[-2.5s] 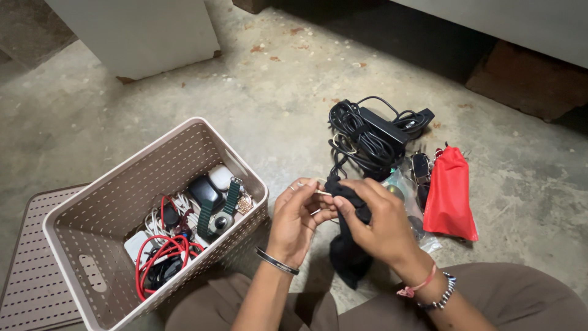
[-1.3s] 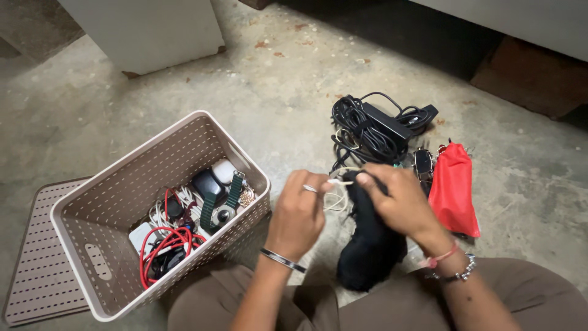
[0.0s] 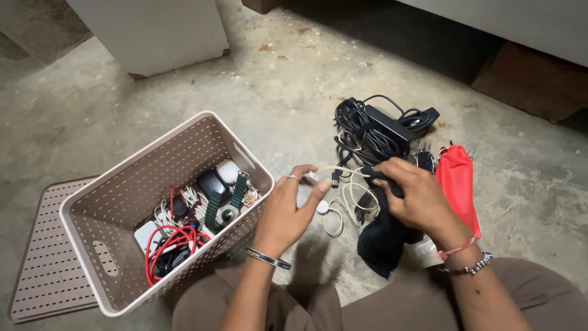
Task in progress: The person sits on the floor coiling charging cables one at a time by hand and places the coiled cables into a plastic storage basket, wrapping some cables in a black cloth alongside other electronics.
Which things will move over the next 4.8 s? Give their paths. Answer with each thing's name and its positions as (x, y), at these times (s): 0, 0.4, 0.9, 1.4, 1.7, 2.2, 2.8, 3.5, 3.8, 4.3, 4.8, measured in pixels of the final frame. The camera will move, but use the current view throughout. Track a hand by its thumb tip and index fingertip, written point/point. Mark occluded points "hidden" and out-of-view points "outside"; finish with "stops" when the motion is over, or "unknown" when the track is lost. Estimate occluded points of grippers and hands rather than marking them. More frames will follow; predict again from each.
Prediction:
white watch charging cable with round puck: (344, 187) (347, 191) (340, 189) (344, 202) (340, 213) (335, 161) (349, 188) (332, 174) (334, 156) (347, 206) (325, 166)
black cloth: (384, 232) (383, 233) (377, 231) (377, 233) (369, 240) (386, 229) (396, 233) (386, 230) (394, 226) (381, 237) (388, 229)
left hand: (326, 184)/(308, 169) (336, 186)/(326, 195) (319, 173)/(322, 183) (320, 181)/(327, 190) (334, 178)/(335, 188) (270, 162)/(286, 176) (322, 180)/(327, 189) (311, 167)/(320, 182) (278, 161)/(290, 177) (343, 181)/(340, 183) (297, 163)/(305, 173)
right hand: (380, 184)/(377, 172) (373, 186)/(369, 175) (371, 177)/(367, 165) (371, 181)/(368, 168) (356, 189)/(350, 176) (396, 166)/(395, 155) (388, 177)/(385, 163) (386, 171)/(381, 157) (408, 161)/(406, 149) (367, 186)/(361, 168) (384, 173)/(380, 158)

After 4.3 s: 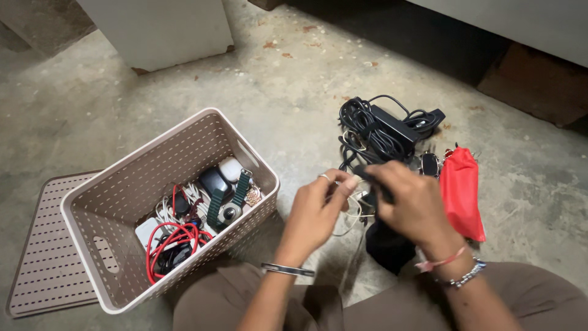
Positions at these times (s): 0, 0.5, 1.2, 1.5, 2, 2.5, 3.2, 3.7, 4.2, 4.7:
white watch charging cable with round puck: (354, 207) (332, 166) (352, 192) (355, 190) (315, 163) (347, 232) (338, 225) (326, 232) (338, 205) (337, 221)
black cloth: (388, 239) (394, 231) (405, 231) (384, 237) (401, 229) (382, 238) (382, 243) (364, 246) (374, 226) (369, 253)
left hand: (350, 182)/(347, 183) (304, 162)/(312, 172) (316, 171)/(322, 169) (350, 178)/(351, 178) (279, 158)/(289, 165) (353, 189)/(353, 187) (331, 178)/(348, 197) (331, 182)/(343, 192) (320, 174)/(324, 171) (338, 190)/(343, 179)
right hand: (374, 187)/(369, 169) (392, 174)/(388, 159) (412, 173)/(406, 158) (375, 188)/(365, 173) (410, 171)/(403, 156) (372, 191)/(363, 175) (366, 204)/(354, 194) (349, 230)/(334, 217) (392, 165)/(390, 155) (366, 204)/(353, 200)

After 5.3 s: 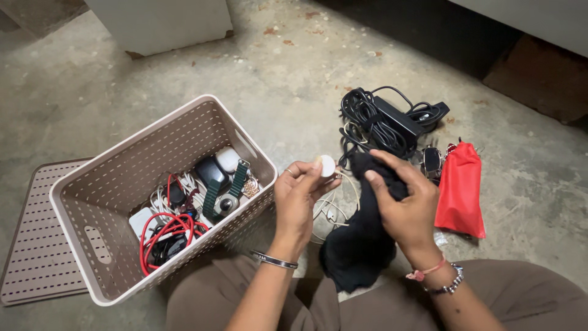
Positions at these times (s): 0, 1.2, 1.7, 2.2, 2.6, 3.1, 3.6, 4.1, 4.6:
white watch charging cable with round puck: (334, 195) (348, 183) (352, 181) (348, 187) (350, 196) (353, 184) (350, 188) (347, 191) (340, 172)
black cloth: (362, 234) (370, 228) (365, 234) (364, 237) (363, 239) (371, 221) (360, 242) (357, 241) (363, 226)
left hand: (318, 164)/(322, 168) (329, 174)/(338, 179) (359, 193)/(354, 176) (353, 199)/(356, 180) (353, 203)/(358, 190) (352, 195)/(350, 176) (346, 201)/(352, 185) (341, 201)/(349, 183) (332, 174)/(341, 151)
right hand: (370, 175)/(375, 158) (381, 164)/(377, 153) (356, 175)/(356, 163) (353, 184)/(353, 175) (350, 184)/(356, 181) (403, 146)/(387, 159) (355, 176)/(355, 174) (356, 174)/(354, 176) (384, 162)/(371, 153)

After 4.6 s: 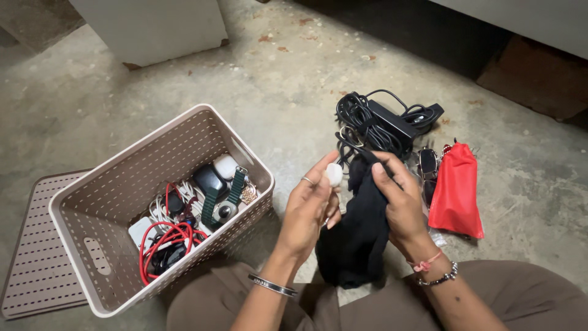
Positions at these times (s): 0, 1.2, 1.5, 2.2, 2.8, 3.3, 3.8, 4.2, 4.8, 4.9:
white watch charging cable with round puck: (334, 177) (314, 195) (324, 202) (321, 193) (317, 192) (319, 185) (316, 185) (326, 186) (334, 191) (342, 193)
black cloth: (358, 230) (345, 244) (343, 252) (338, 252) (335, 251) (333, 252) (332, 252) (345, 256) (354, 257) (363, 248)
left hand: (325, 180)/(334, 157) (303, 174)/(320, 154) (314, 180)/(336, 163) (306, 178)/(330, 164) (304, 178)/(327, 163) (302, 178)/(327, 164) (299, 175)/(325, 162) (309, 176)/(337, 160) (324, 183)/(348, 170) (331, 184)/(348, 170)
right hand: (377, 166)/(365, 158) (345, 193)/(342, 179) (339, 201)/(329, 178) (334, 210)/(320, 186) (334, 209)/(325, 184) (329, 216)/(318, 189) (325, 223)/(314, 199) (341, 201)/(339, 186) (343, 192)/(346, 184) (352, 184)/(354, 176)

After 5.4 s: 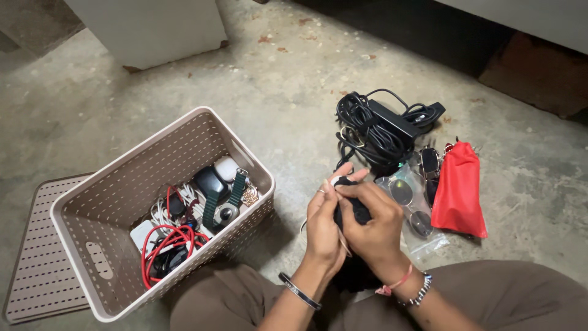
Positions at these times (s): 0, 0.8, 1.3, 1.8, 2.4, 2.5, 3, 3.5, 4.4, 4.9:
white watch charging cable with round puck: (335, 191) (333, 189) (311, 192) (320, 190) (316, 195) (316, 194) (327, 181) (341, 186) (334, 187) (334, 200)
black cloth: (355, 257) (362, 250) (377, 249) (375, 251) (370, 250) (368, 250) (370, 248) (369, 246) (391, 257) (395, 247)
left hand: (330, 184)/(351, 169) (317, 178)/(340, 162) (294, 169)/(305, 149) (290, 164)/(292, 160) (290, 165)/(313, 168) (289, 165)/(312, 166) (314, 169)/(322, 162) (310, 171)/(322, 183) (327, 169)/(343, 154) (332, 182)/(351, 172)
right hand: (348, 188)/(348, 182) (346, 188)/(351, 186) (357, 204)/(363, 189) (360, 189)/(360, 186) (337, 211)/(334, 195) (334, 204)/(332, 186) (341, 196)/(341, 190) (353, 184)/(349, 179) (365, 200)/(360, 189) (388, 168)/(393, 149)

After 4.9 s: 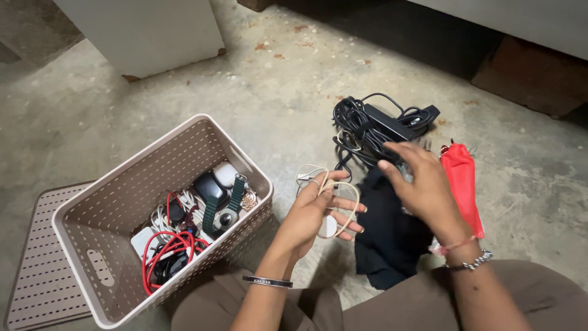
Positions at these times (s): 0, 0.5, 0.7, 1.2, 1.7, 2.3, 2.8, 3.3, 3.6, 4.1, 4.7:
white watch charging cable with round puck: (331, 202) (337, 201) (343, 202) (331, 194) (315, 200) (321, 202) (348, 210) (346, 226) (335, 199) (334, 198) (331, 193)
left hand: (328, 185)/(347, 174) (339, 178)/(362, 209) (339, 190)/(369, 222) (311, 167)/(346, 165) (277, 168)/(312, 165) (280, 174)/(311, 170) (346, 213)/(345, 203) (354, 219)/(364, 222) (326, 185)/(348, 195) (313, 172)/(339, 176) (311, 175)/(334, 174)
right hand: (383, 170)/(389, 151) (360, 184)/(354, 176) (351, 197)/(341, 173) (349, 189)/(342, 199) (337, 208)/(337, 200) (325, 212)/(329, 205) (356, 222)/(346, 208) (357, 216)/(349, 209) (373, 189)/(369, 189) (354, 181)/(347, 191) (339, 195)/(327, 205)

